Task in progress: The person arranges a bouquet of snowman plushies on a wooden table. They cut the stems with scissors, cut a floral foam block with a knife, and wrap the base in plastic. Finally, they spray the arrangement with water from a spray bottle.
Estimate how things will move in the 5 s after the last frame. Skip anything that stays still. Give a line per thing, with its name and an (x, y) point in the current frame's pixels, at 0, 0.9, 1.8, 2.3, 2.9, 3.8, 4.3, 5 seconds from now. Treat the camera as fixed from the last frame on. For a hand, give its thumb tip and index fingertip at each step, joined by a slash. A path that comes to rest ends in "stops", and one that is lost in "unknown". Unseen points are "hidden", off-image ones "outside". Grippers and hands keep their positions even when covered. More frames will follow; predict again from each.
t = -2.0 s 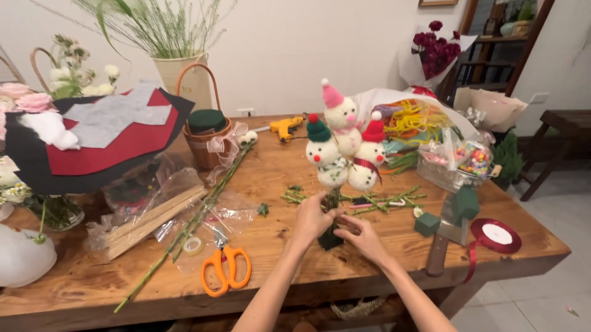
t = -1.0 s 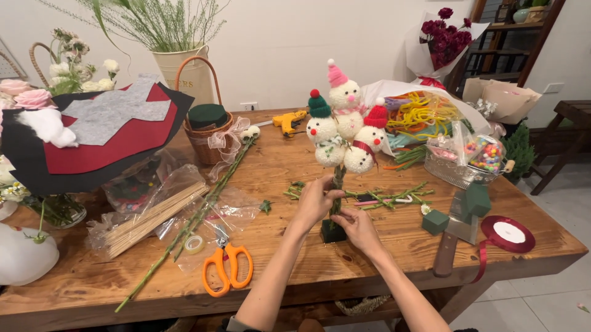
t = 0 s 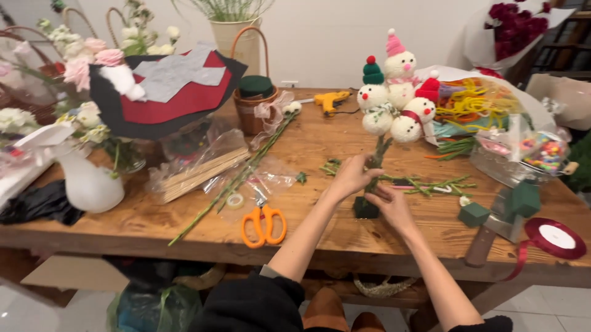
snowman flower bouquet with foam base: (392, 123) (393, 125) (393, 125) (393, 125) (393, 125) (393, 125) (393, 127) (339, 82)
clear plastic bag: (268, 177) (268, 177) (353, 246) (425, 276) (416, 281) (408, 246) (404, 245) (384, 227)
left hand: (384, 172)/(377, 163) (228, 204)/(204, 196) (357, 216)/(378, 211) (425, 265)/(433, 247) (404, 264)/(399, 268) (388, 224)/(392, 230) (387, 176)/(381, 176) (384, 131)/(379, 134)
right hand: (362, 194)/(367, 180) (403, 189)/(401, 180) (371, 211)/(364, 173) (421, 250)/(439, 253) (419, 253)/(424, 244) (427, 230)/(422, 232) (414, 235)/(408, 237) (410, 227)/(405, 222)

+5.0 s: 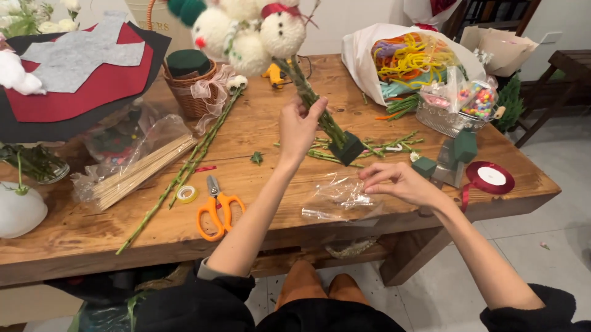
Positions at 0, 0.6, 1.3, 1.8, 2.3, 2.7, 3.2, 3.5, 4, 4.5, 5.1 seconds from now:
snowman flower bouquet with foam base: (270, 48) (311, 66) (385, 88) (343, 104) (278, 114) (268, 117) (272, 117) (270, 117) (261, 119) (265, 117) (267, 114)
clear plastic bag: (340, 198) (347, 196) (346, 185) (303, 178) (268, 178) (259, 174) (268, 178) (268, 182) (275, 189) (267, 175) (269, 164)
left hand: (328, 98)/(323, 103) (352, 141)/(347, 141) (368, 148)/(357, 153) (293, 138)/(299, 140) (259, 138)/(261, 134) (175, 180)/(186, 160) (107, 215)/(114, 203) (251, 170)/(249, 146) (270, 169)/(272, 173) (264, 175)/(228, 141) (301, 181)/(278, 184)
right hand: (365, 194)/(360, 190) (366, 182)/(362, 176) (353, 115)/(346, 119) (305, 124)/(313, 134) (256, 129)/(260, 121) (244, 137)/(264, 133) (254, 134)/(270, 134) (254, 137)/(267, 136) (254, 146)/(259, 131) (263, 150)/(274, 136) (269, 144)/(272, 125)

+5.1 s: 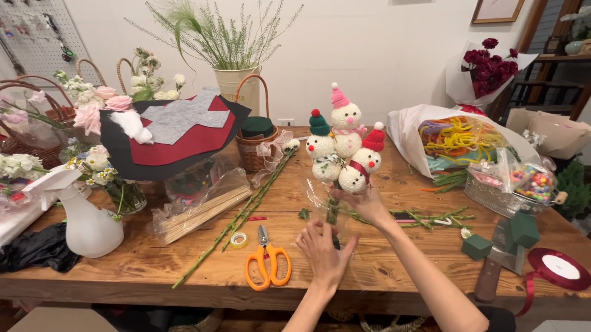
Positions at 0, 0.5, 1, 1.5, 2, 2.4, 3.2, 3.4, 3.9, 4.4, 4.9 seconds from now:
snowman flower bouquet with foam base: (341, 169) (344, 165) (330, 182) (334, 175) (333, 168) (333, 166) (322, 164) (320, 165) (325, 171) (330, 175) (334, 178)
clear plastic bag: (329, 214) (332, 208) (327, 230) (327, 228) (326, 225) (327, 225) (323, 226) (323, 225) (323, 226) (337, 237) (332, 236)
left hand: (356, 233)/(334, 234) (356, 231)/(346, 237) (316, 225)/(302, 212) (302, 205)/(291, 193) (342, 192)/(330, 166) (336, 185)/(327, 163) (327, 185)/(317, 165) (327, 186)/(313, 163) (323, 187)/(311, 164) (347, 220)/(340, 216) (316, 206)/(319, 198)
right hand: (332, 195)/(335, 179) (328, 188)/(334, 182) (323, 207)/(329, 196) (323, 198)/(330, 185) (352, 210)/(365, 179) (341, 254)/(343, 250) (341, 247)/(344, 240) (350, 228)/(344, 218) (331, 191)/(331, 177) (329, 198)/(335, 186) (319, 200)/(329, 185)

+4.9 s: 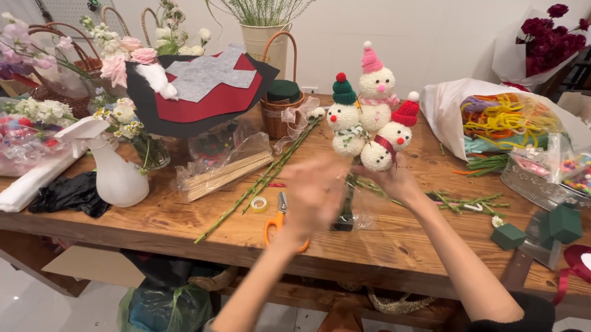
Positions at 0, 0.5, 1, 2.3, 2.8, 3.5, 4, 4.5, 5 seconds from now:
snowman flower bouquet with foam base: (364, 148) (368, 150) (369, 151) (371, 150) (369, 149) (374, 149) (368, 149) (369, 146) (376, 147)
translucent white spray bottle: (120, 180) (124, 180) (143, 184) (316, 185) (322, 186) (318, 192) (294, 179) (294, 179) (302, 183)
white spray trigger head with tube: (83, 131) (86, 124) (95, 138) (311, 134) (320, 135) (315, 139) (291, 132) (291, 132) (297, 133)
left hand: (345, 174)/(349, 167) (100, 141)/(78, 142) (120, 142)/(97, 149) (326, 139)/(316, 147) (299, 155)/(317, 137) (333, 176)/(321, 162) (298, 211)/(283, 192) (263, 166)/(268, 158) (279, 136)/(308, 137)
right hand: (346, 170)/(358, 154) (357, 174)/(356, 162) (362, 172)/(355, 167) (346, 170)/(358, 172) (353, 166)/(363, 167) (349, 163)/(354, 171) (343, 164)/(351, 173) (350, 164)/(356, 172) (359, 162)/(361, 167)

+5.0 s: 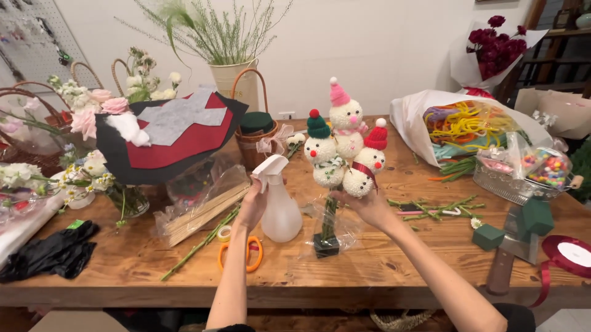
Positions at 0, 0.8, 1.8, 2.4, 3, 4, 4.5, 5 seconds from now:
white spray trigger head with tube: (270, 168) (274, 172) (267, 171) (273, 169) (272, 168) (267, 164) (132, 97) (255, 202)
left hand: (251, 174)/(281, 170) (276, 191)/(284, 177) (280, 180)/(262, 175) (279, 181)/(274, 170) (282, 185)/(270, 170) (278, 177)/(273, 170) (136, 107)/(152, 98) (265, 208)/(258, 207)
right hand: (329, 191)/(332, 196) (323, 196)/(333, 206) stops

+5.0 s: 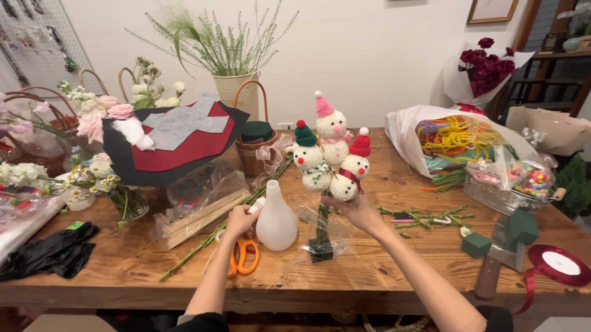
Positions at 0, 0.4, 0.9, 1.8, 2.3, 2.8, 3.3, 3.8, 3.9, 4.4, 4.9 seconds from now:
translucent white spray bottle: (276, 224) (276, 224) (280, 224) (230, 189) (238, 187) (239, 185) (238, 187) (235, 189) (235, 188) (238, 188) (242, 185)
white spray trigger head with tube: (256, 207) hidden hidden (274, 216) stops
left hand: (265, 213)/(258, 212) (282, 220)/(267, 196) (297, 198)/(285, 193) (287, 196)/(282, 180) (289, 205)/(291, 186) (289, 203)/(292, 187) (290, 203)/(291, 187) (290, 205)/(289, 186) (290, 203)/(289, 185) (290, 203)/(291, 187) (291, 205)/(292, 193)

